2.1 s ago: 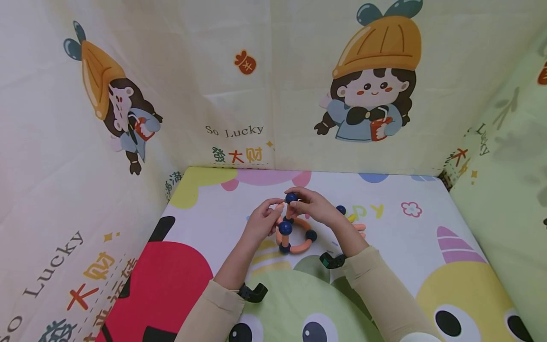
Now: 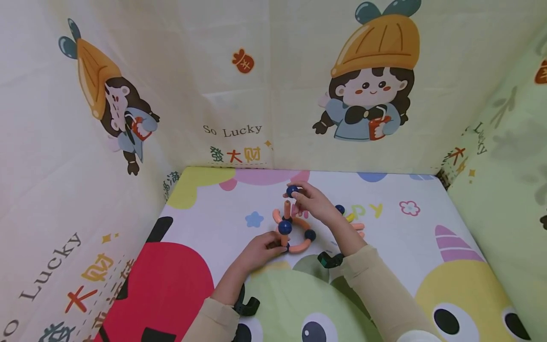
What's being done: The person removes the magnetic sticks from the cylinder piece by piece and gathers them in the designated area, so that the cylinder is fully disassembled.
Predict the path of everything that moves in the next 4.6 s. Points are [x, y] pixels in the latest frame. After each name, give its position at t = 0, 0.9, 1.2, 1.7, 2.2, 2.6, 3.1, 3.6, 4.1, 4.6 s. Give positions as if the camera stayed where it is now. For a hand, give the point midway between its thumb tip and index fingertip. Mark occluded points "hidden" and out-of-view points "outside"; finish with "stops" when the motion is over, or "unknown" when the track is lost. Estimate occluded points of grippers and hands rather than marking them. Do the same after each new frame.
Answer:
dark blue magnetic ball: [292, 191] [348, 196] [351, 204] [351, 206] stops
right hand: [290, 189] [347, 196] [351, 204] [352, 206] [328, 195] [288, 206] stops

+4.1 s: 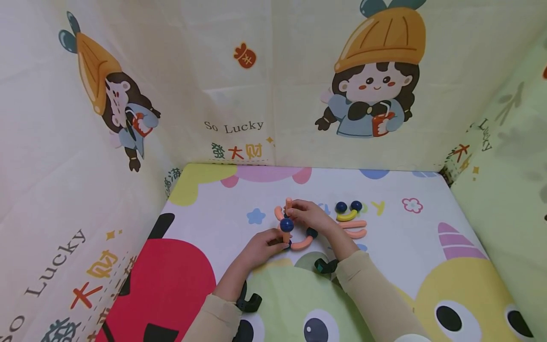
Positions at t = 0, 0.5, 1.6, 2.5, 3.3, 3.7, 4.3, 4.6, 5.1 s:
straight pink magnetic stick: [289, 205] [290, 201] [356, 229] [363, 243] stops
left hand: [289, 246] [289, 245] [289, 244] [290, 244] [289, 246] [289, 245] [286, 243] [267, 224] [279, 219]
right hand: [286, 210] [289, 207] [364, 230] [370, 243] [369, 241] [369, 234] [327, 234] [306, 239] [289, 237]

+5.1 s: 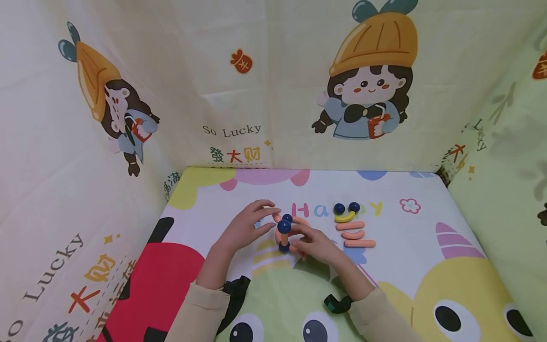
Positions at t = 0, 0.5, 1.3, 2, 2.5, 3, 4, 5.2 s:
curved pink magnetic stick: [276, 216] [277, 217] [277, 216] [270, 214] [260, 213] [253, 212] stops
left hand: [276, 221] [279, 226] [281, 226] [276, 216] [254, 207] [246, 206] [245, 206] [288, 229]

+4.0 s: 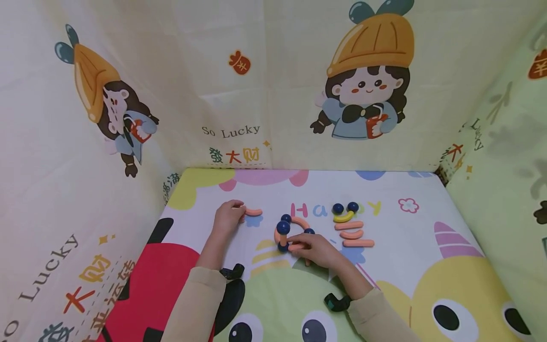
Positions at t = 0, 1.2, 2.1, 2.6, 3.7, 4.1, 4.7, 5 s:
dark blue magnetic ball: [283, 227] [283, 228] [268, 205] [254, 201] [254, 204] [252, 204] stops
left hand: [244, 206] [286, 229] [269, 205] [255, 200] [254, 202] [269, 205] [287, 236] [286, 243]

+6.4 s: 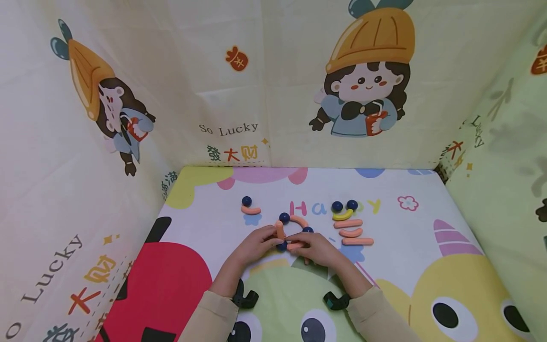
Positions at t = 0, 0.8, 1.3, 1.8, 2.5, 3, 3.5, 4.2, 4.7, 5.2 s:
straight pink magnetic stick: [280, 231] [268, 224] [255, 220] [252, 218] stops
left hand: [282, 242] [268, 232] [249, 227] [247, 223] [245, 217] [287, 250] stops
right hand: [287, 248] [287, 248] [286, 248] [287, 248] [287, 248] [288, 249] [299, 243] [301, 247] stops

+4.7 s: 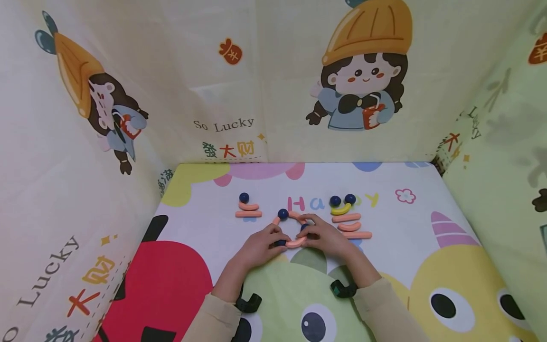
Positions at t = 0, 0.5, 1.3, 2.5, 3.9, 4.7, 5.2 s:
curved pink magnetic stick: [297, 243] [296, 244] [296, 244] [296, 245] [251, 224] stops
left hand: [288, 248] [286, 248] [286, 248] [288, 250] [244, 225] [245, 223] [278, 243]

